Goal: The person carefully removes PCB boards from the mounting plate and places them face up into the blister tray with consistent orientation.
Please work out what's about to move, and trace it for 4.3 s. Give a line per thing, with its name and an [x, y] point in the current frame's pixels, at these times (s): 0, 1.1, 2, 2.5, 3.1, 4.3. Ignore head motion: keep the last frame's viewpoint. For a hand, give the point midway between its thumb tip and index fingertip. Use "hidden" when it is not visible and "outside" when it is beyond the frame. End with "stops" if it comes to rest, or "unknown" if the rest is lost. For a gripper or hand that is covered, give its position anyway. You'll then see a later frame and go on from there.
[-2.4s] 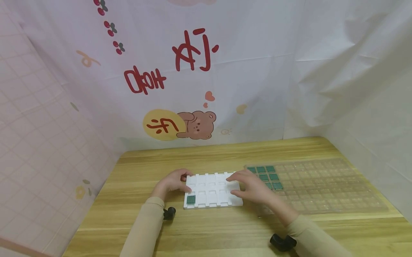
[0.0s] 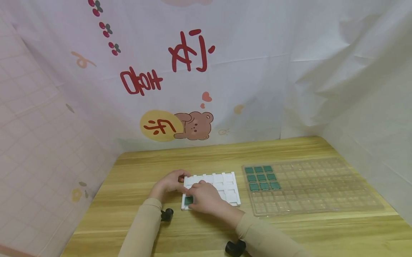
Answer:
small green square PCB board: [189, 201] [189, 200] [198, 197] [217, 192] [238, 186] [258, 194]
right hand: [188, 203] [188, 202] [197, 200] [216, 195] [239, 188] [258, 197]

